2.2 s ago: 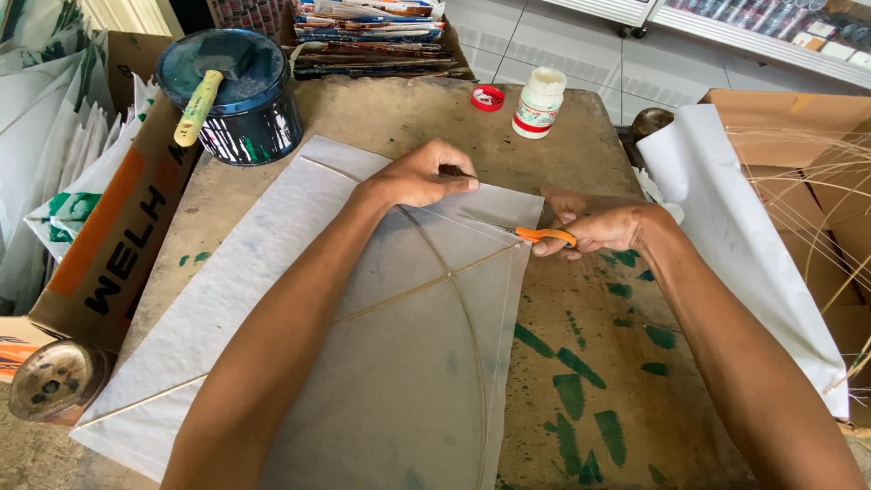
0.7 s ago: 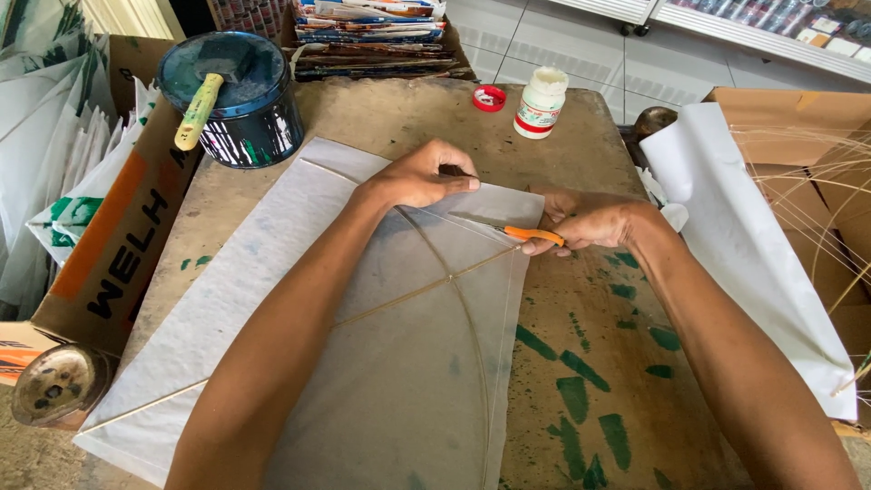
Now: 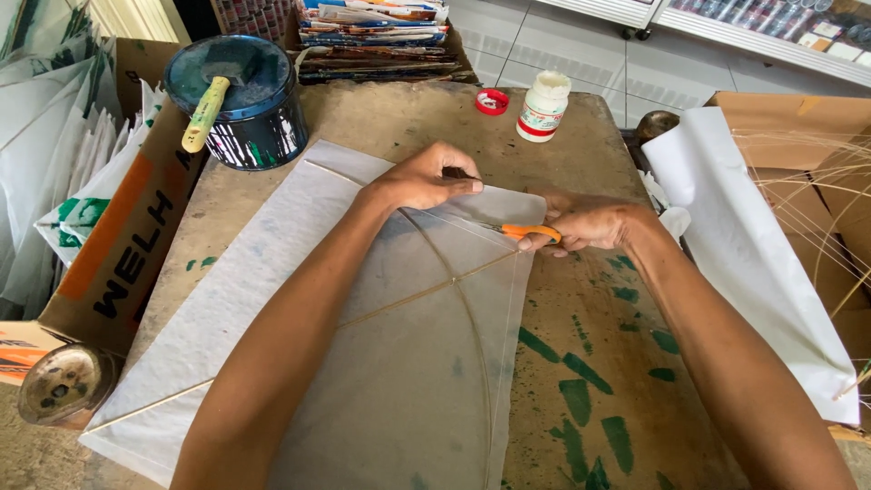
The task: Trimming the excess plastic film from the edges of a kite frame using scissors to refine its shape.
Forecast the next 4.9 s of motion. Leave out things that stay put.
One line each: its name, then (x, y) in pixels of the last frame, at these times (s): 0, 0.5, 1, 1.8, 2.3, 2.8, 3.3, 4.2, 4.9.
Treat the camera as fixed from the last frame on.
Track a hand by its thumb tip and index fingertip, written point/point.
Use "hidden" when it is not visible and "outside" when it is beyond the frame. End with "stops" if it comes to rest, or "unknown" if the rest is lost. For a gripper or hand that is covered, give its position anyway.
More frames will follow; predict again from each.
orange-handled scissors: (513, 230) (504, 229) (502, 230) (494, 226) (488, 225) (488, 222) (480, 221) (473, 219) (465, 216)
left hand: (484, 186)/(479, 189) (482, 184)/(479, 188) (482, 187)/(478, 190) (482, 188)/(479, 189) (463, 168)/(456, 174) (439, 177)/(447, 176) stops
right hand: (516, 253)/(502, 225) (508, 255)/(502, 221) (504, 254)/(503, 219) (499, 249)/(497, 219) (493, 252)/(490, 223) (489, 245)/(487, 216) (483, 249)/(485, 219) (473, 247)/(476, 218) (472, 241)/(477, 221)

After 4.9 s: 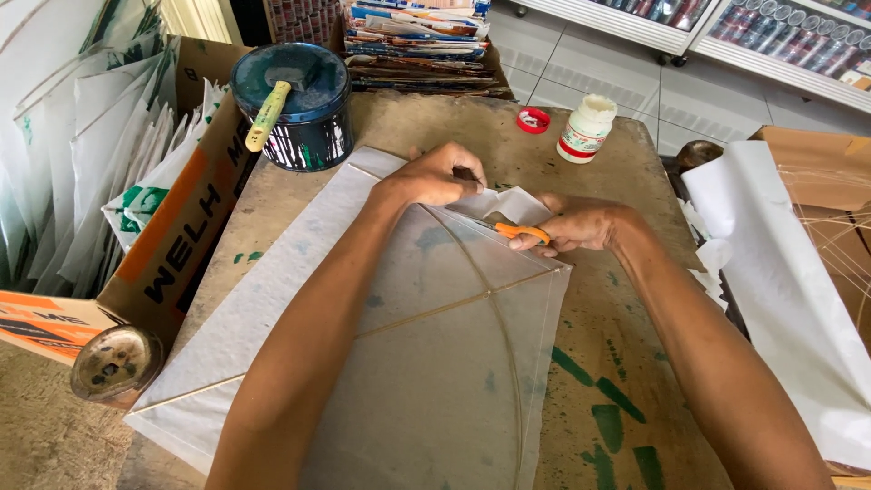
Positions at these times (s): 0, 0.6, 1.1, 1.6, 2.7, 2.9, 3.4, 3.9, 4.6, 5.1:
orange-handled scissors: (505, 230) (501, 228) (497, 226) (492, 225) (483, 221) (481, 218) (479, 218) (479, 220) (476, 216) (472, 212)
left hand: (481, 188)/(491, 189) (483, 187)/(491, 188) (482, 189)/(489, 188) (484, 190)/(489, 189) (483, 189)/(490, 189) (481, 189)/(491, 188) (467, 175)/(479, 183) (426, 170)/(432, 174) (426, 169)/(437, 169) (429, 167)/(438, 167)
right hand: (510, 256)/(516, 237) (506, 255)/(509, 234) (499, 249)/(508, 230) (492, 247)/(502, 222) (484, 245)/(493, 221) (483, 242)/(489, 221) (480, 241)/(489, 220) (483, 243)/(489, 216) (477, 237)/(486, 211) (472, 229)/(486, 206)

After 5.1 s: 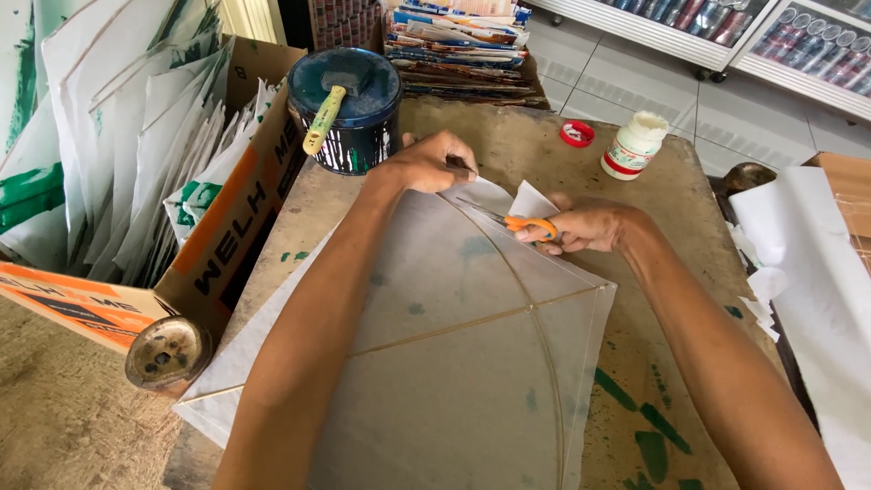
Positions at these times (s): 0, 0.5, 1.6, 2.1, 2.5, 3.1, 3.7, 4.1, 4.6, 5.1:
orange-handled scissors: (514, 223) (512, 223) (502, 217) (500, 215) (496, 214) (493, 210) (487, 208) (482, 205) stops
left hand: (475, 177)/(483, 176) (481, 179)/(486, 177) (473, 175)/(485, 175) (474, 175)/(480, 174) (474, 175)/(480, 173) (476, 174)/(484, 174) (472, 182)/(474, 174) (467, 179)/(477, 173) (473, 175)/(483, 172) (438, 173)/(456, 160)
right hand: (514, 241)/(527, 218) (507, 240)/(519, 214) (496, 236)/(509, 211) (500, 236)/(508, 211) (494, 235)/(506, 209) (493, 230)/(496, 215) (483, 227)/(496, 203) (476, 227)/(491, 201) (472, 223)/(488, 200) (470, 222)/(484, 201)

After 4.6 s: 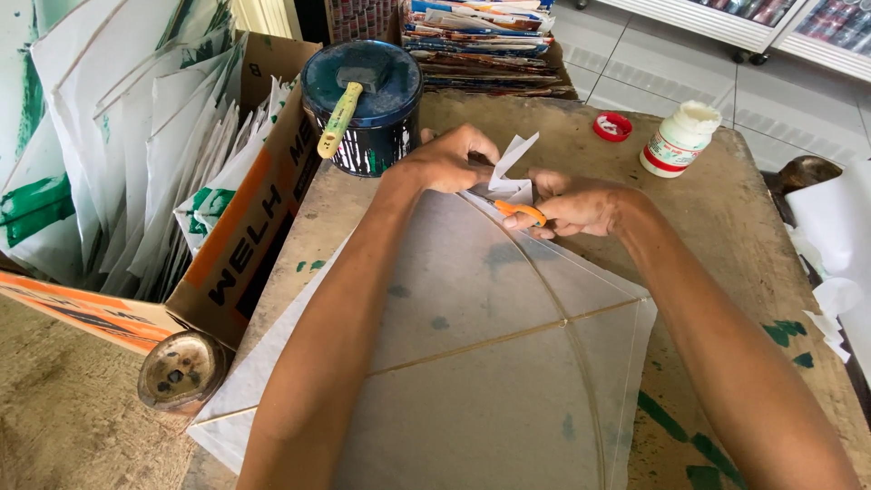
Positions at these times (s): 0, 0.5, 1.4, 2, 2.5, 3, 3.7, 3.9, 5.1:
translucent film kite with bamboo frame: (453, 354) (451, 350) (452, 351) (453, 351) (450, 351) (448, 348) (454, 356) (475, 383) (524, 419)
orange-handled scissors: (505, 208) (504, 206) (499, 203) (495, 200) (532, 209) (616, 234) (620, 237) (628, 238) (605, 198)
left hand: (500, 176)/(511, 173) (461, 175)/(480, 159) (461, 159)/(474, 168) (459, 161)/(475, 169) (457, 163)/(478, 163) (484, 195)/(496, 195) (512, 245)/(513, 246) (531, 267)/(532, 264) (515, 236)/(511, 205)
right hand: (499, 229)/(516, 203) (497, 228)/(512, 204) (487, 222)/(501, 197) (488, 218)/(496, 194) (532, 236)/(537, 189) (610, 265)/(637, 207) (606, 265)/(644, 212) (613, 264)/(658, 211) (596, 217)/(644, 192)

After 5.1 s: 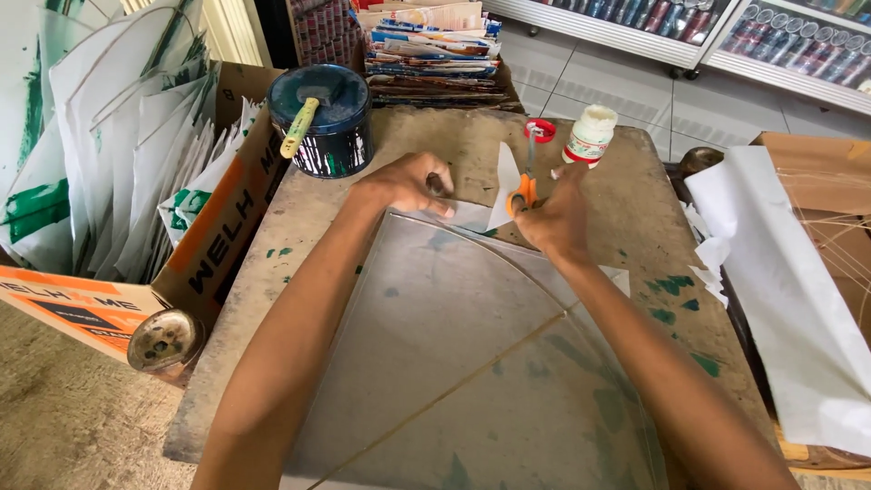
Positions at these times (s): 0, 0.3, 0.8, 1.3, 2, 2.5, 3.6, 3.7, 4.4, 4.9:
translucent film kite with bamboo frame: (470, 374) (472, 374) (469, 376) (477, 374) (483, 375) (490, 370) stops
orange-handled scissors: (525, 184) (533, 172) (515, 156) (534, 149) (516, 239) (492, 233) (481, 224) stops
left hand: (453, 218)/(450, 195) (447, 219)/(448, 194) (469, 207)/(473, 192) (465, 202)/(472, 196) (452, 202)/(462, 195) (446, 195)/(453, 192) stops
right hand: (519, 200)/(554, 176) (520, 188)/(561, 160) (512, 181)/(546, 148) (511, 162)/(561, 145) (521, 260)/(525, 218) (499, 251)/(498, 209) (486, 242)/(477, 208) stops

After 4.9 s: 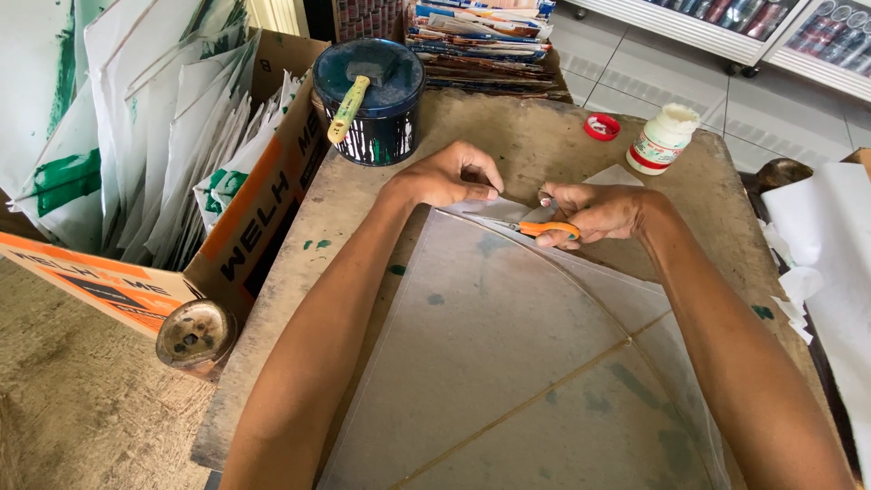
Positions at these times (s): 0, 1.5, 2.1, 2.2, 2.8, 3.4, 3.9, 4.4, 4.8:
orange-handled scissors: (529, 229) (524, 229) (521, 226) (520, 225) (513, 220) (509, 219) (507, 218) (502, 218) (496, 215)
left hand: (507, 197)/(513, 186) (506, 196)/(512, 186) (500, 190)/(509, 182) (497, 191)/(507, 183) (493, 190)/(506, 182) (492, 193)/(504, 182) (492, 194)/(504, 183) (485, 189)/(497, 176) (488, 191)/(499, 176)
right hand: (540, 248)/(538, 211) (533, 248)/(531, 207) (528, 247)/(529, 203) (528, 246)/(529, 202) (517, 238)/(520, 199) (514, 238)/(517, 197) (512, 238)/(516, 196) (508, 238)/(512, 197) (505, 234)/(508, 192)

